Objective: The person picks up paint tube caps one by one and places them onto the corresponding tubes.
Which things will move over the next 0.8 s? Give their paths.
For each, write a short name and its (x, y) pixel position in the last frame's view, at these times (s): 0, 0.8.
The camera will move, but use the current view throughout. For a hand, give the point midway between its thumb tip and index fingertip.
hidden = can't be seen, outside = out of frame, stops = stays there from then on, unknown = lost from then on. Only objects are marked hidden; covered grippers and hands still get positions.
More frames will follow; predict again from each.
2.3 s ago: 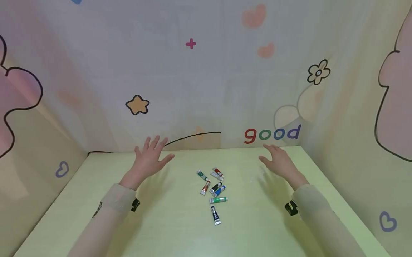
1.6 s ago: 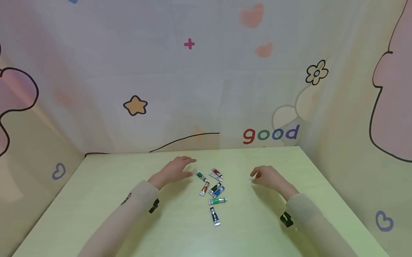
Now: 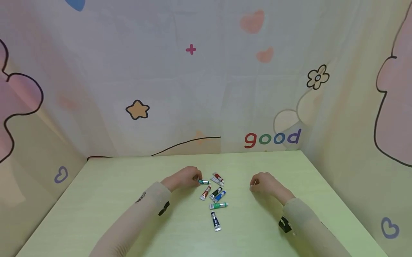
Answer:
dark green paint tube: (203, 182) (201, 153)
small white tube cap: (251, 186) (258, 147)
left hand: (203, 179) (201, 153)
right hand: (250, 184) (256, 147)

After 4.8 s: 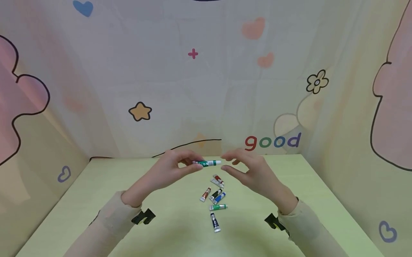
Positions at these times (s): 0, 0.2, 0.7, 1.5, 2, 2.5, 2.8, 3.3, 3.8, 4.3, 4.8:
dark green paint tube: (207, 163) (207, 165) (209, 167) (209, 170) (210, 171) (210, 172) (209, 171) (210, 172) (209, 164) (202, 136) (198, 138)
small white tube cap: (219, 162) (220, 165) (222, 166) (222, 170) (223, 171) (222, 172) (222, 171) (223, 172) (221, 165) (212, 137) (208, 138)
left hand: (206, 164) (206, 166) (208, 167) (209, 170) (211, 171) (208, 170) (209, 170) (210, 173) (207, 163) (198, 136) (193, 136)
right hand: (223, 162) (221, 165) (221, 166) (222, 170) (223, 171) (222, 173) (222, 171) (223, 173) (221, 165) (214, 140) (210, 139)

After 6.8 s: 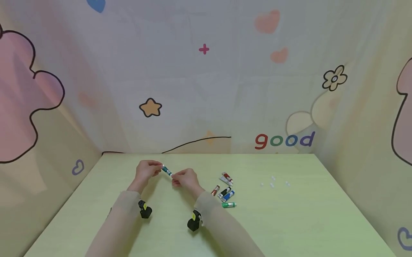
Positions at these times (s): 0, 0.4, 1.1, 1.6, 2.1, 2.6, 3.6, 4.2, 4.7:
dark green paint tube: (166, 170) (166, 176) (166, 180) stops
small white tube cap: (172, 176) (165, 184) (165, 187) stops
left hand: (167, 162) (170, 166) (171, 169) (172, 170) (170, 168) (177, 162) (212, 183) (214, 188) (217, 191)
right hand: (177, 173) (171, 180) (170, 183) (171, 183) (179, 177) (205, 162) (254, 165) (259, 177) (260, 182)

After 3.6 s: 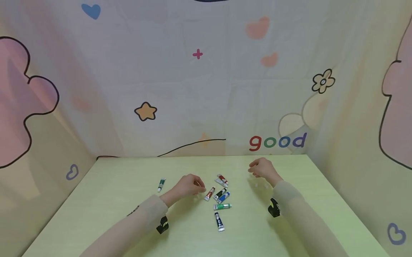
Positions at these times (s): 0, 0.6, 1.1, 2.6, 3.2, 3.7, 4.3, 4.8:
reddish-brown paint tube: (210, 193) (210, 193) (211, 193) (200, 171) (183, 142) (190, 145) (199, 155) (204, 162)
small white tube cap: (256, 186) (256, 186) (255, 186) (256, 177) (264, 144) (253, 144) (235, 151) (225, 160)
left hand: (207, 185) (210, 189) (212, 192) (202, 170) (186, 144) (191, 146) (199, 156) (204, 163)
right hand: (248, 166) (254, 178) (255, 183) (256, 173) (262, 142) (252, 141) (235, 150) (227, 159)

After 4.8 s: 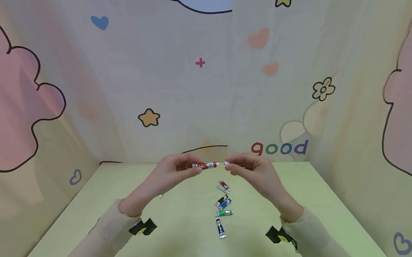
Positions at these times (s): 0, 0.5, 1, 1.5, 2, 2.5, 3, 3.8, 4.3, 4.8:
reddish-brown paint tube: (205, 166) (208, 168) (208, 169) (212, 169) (211, 170) (207, 172) (209, 174) (206, 174) (208, 176) (207, 177)
small white tube cap: (227, 164) (223, 166) (223, 168) (225, 167) (224, 170) (220, 172) (222, 172) (219, 175) (220, 179) (220, 179)
left hand: (205, 167) (207, 168) (208, 169) (212, 170) (211, 170) (207, 172) (210, 175) stops
right hand: (228, 164) (225, 165) (224, 167) (225, 166) (226, 166) (224, 171) (224, 172) (223, 176) stops

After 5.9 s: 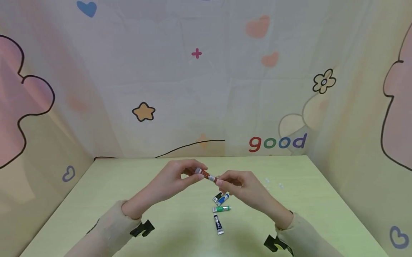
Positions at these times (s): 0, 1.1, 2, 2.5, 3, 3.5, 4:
reddish-brown paint tube: (207, 175) (186, 160) (179, 170) (176, 175) (172, 179) (168, 182) (168, 185)
small white tube cap: (218, 181) (188, 172) (178, 179) (175, 184) (171, 187) (168, 188) (167, 191)
left hand: (207, 171) (190, 151) (184, 158) (179, 165) (176, 170) (174, 171) (174, 175)
right hand: (217, 181) (191, 171) (181, 178) (178, 184) (176, 187) (174, 189) (173, 191)

